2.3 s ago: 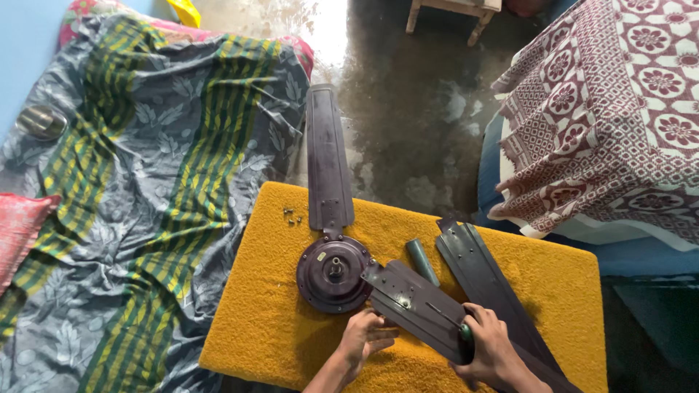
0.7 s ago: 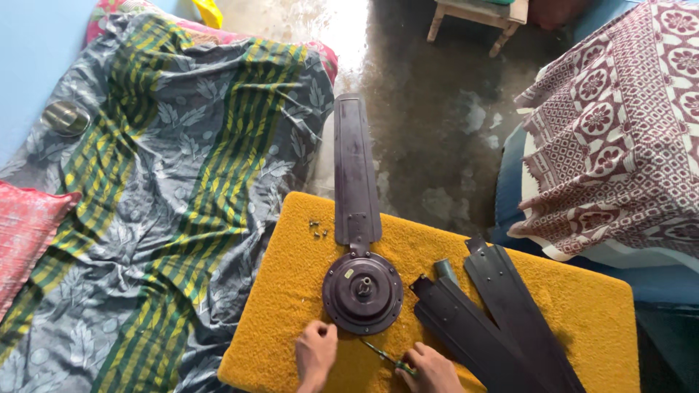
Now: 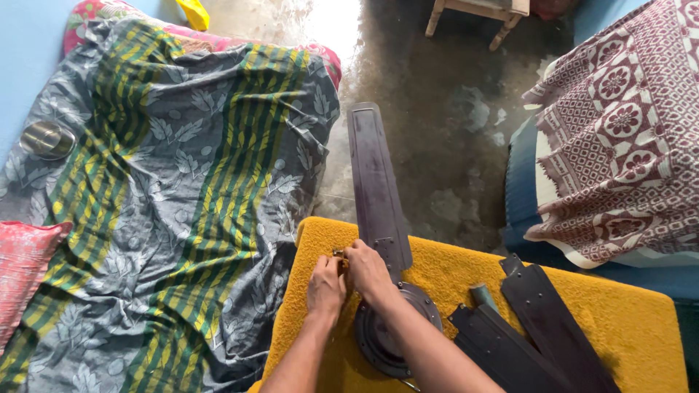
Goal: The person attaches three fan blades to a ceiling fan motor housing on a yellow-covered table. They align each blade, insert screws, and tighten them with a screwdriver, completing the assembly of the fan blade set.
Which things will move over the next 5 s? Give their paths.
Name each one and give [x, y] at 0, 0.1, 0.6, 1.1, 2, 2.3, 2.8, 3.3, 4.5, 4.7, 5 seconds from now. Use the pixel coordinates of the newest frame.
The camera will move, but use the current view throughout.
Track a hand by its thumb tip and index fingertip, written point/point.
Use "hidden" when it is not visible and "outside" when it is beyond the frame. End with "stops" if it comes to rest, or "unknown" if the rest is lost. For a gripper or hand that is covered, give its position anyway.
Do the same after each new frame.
dark brown fan blade: [511, 361] [511, 361] [511, 361] [513, 366] [514, 377] [524, 382] [552, 368] [546, 369] [539, 366] stops
small metal screw: [345, 259] [343, 258] [418, 272] [460, 307] [453, 310] [449, 313] [443, 318] [436, 324] hidden hidden hidden
left hand: [342, 273]/[339, 261] [343, 273]/[335, 264] [341, 262]/[337, 264] [459, 374]/[453, 364] [471, 338]/[444, 334] [460, 354]/[448, 342] [453, 355]/[454, 347] [463, 346]/[459, 349] [448, 341]/[447, 340] [450, 342]/[448, 342] [450, 343]/[448, 346]
right hand: [352, 262]/[349, 258] [350, 261]/[350, 260] [418, 275]/[421, 265] [465, 310]/[467, 301] [457, 309]/[459, 302] [454, 353]/[454, 319] [444, 355]/[436, 323] [444, 329]/[440, 321] [425, 319]/[434, 315] [426, 316]/[438, 324] [426, 321]/[441, 322]

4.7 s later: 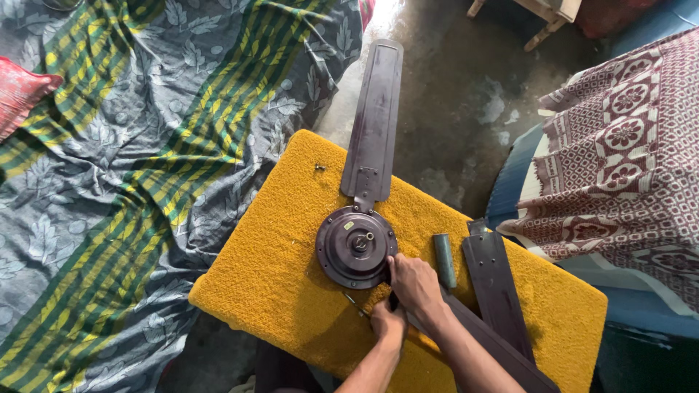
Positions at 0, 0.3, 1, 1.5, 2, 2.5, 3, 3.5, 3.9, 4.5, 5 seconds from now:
dark brown fan blade: [477, 333] [476, 333] [485, 338] [491, 344] stops
small metal screw: hidden hidden hidden [373, 308] [379, 302] [386, 283] hidden hidden hidden hidden hidden
left hand: [402, 298]/[399, 299] [402, 299]/[398, 302] [381, 316]/[386, 306] [379, 315]/[374, 300] [377, 297]/[370, 290] [365, 277]/[343, 246] [359, 282]/[350, 229] stops
right hand: [389, 259]/[397, 271] [387, 262]/[400, 268] [392, 264]/[404, 272] [391, 267]/[401, 280] [385, 307]/[384, 298] [386, 284]/[388, 277] [377, 284]/[391, 285] [378, 282]/[393, 287] [378, 282]/[391, 295] [376, 281]/[392, 294] [382, 285]/[389, 282]

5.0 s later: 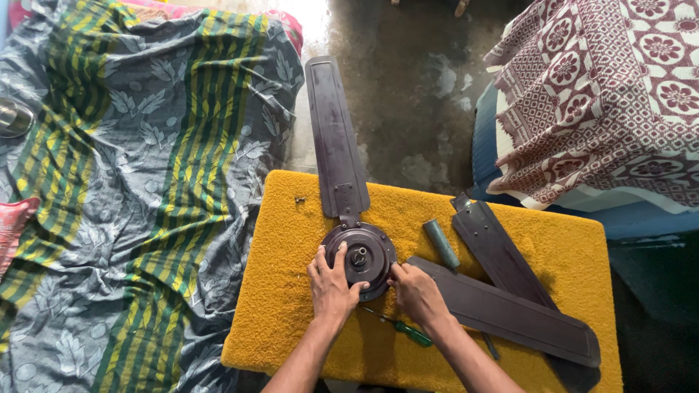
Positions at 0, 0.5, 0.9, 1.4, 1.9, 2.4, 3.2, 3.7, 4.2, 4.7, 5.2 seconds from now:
green-handled screwdriver: [400, 325] [400, 325] [400, 325] [400, 325] [400, 325] [400, 325] [400, 325] [403, 324] [440, 293] [424, 264] [422, 261]
left hand: [367, 287]/[343, 244] [366, 287]/[343, 244] [366, 286]/[344, 242] [366, 286]/[344, 243] [367, 286]/[344, 243] [368, 287]/[344, 243] [368, 286]/[344, 243] [374, 289]/[344, 242] [384, 287]/[334, 244] stops
right hand: [390, 282]/[397, 277] [386, 279]/[397, 282] [386, 278]/[397, 277] [389, 280]/[394, 277] [388, 270]/[402, 285] [394, 282]/[398, 278] [387, 279]/[399, 284] [408, 336]/[404, 322] [443, 304]/[443, 286] [431, 264]/[418, 263] [427, 257]/[413, 260]

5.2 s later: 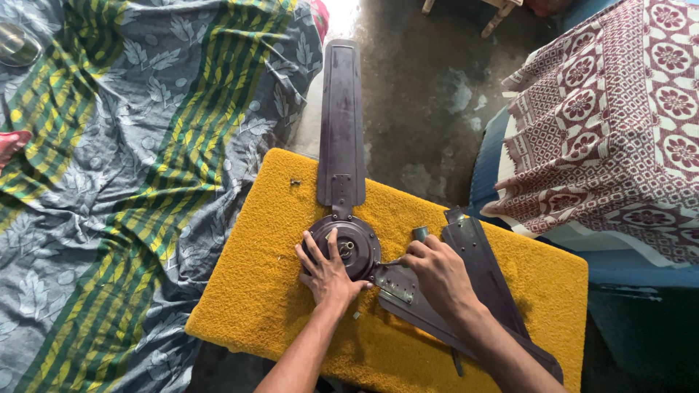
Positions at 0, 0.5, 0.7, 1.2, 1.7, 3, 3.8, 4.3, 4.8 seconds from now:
green-handled screwdriver: [415, 262] [409, 262] [409, 268] [409, 264] [413, 264] [409, 262] [409, 268] [412, 277] [406, 285]
right hand: [418, 262]/[404, 263] [407, 262]/[408, 256] [399, 271]/[418, 279] [401, 268]/[417, 268] [406, 271]/[421, 272] [415, 257]/[421, 262] [415, 276]/[417, 274] [408, 276]/[412, 276] [406, 293]/[407, 282]

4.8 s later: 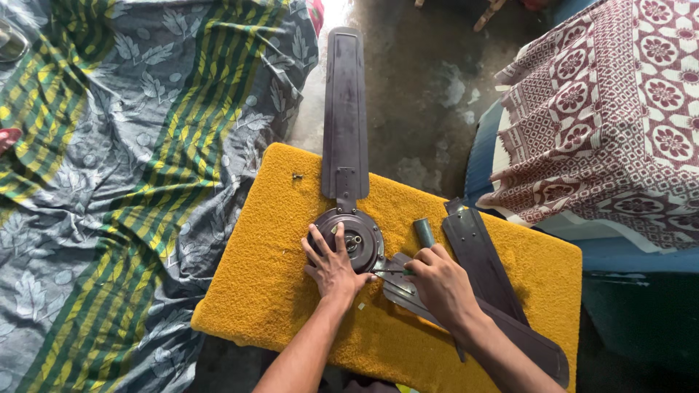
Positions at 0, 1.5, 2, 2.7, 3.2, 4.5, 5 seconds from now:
right hand: [408, 280]/[408, 270] [410, 285]/[410, 274] [405, 281]/[415, 266] [400, 271]/[414, 279] [399, 271]/[414, 277] [403, 271]/[420, 279] [413, 277]/[416, 283]

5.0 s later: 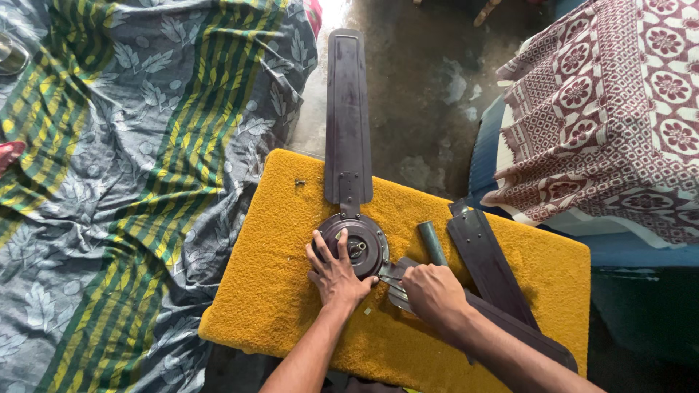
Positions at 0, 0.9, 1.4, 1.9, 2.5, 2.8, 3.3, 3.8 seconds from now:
right hand: [418, 282]/[421, 287] [415, 297]/[416, 278] [407, 290]/[420, 287] [403, 289]/[418, 296] [414, 272]/[427, 281] [416, 301]/[416, 291] [418, 295]/[415, 283] [402, 290]/[408, 292]

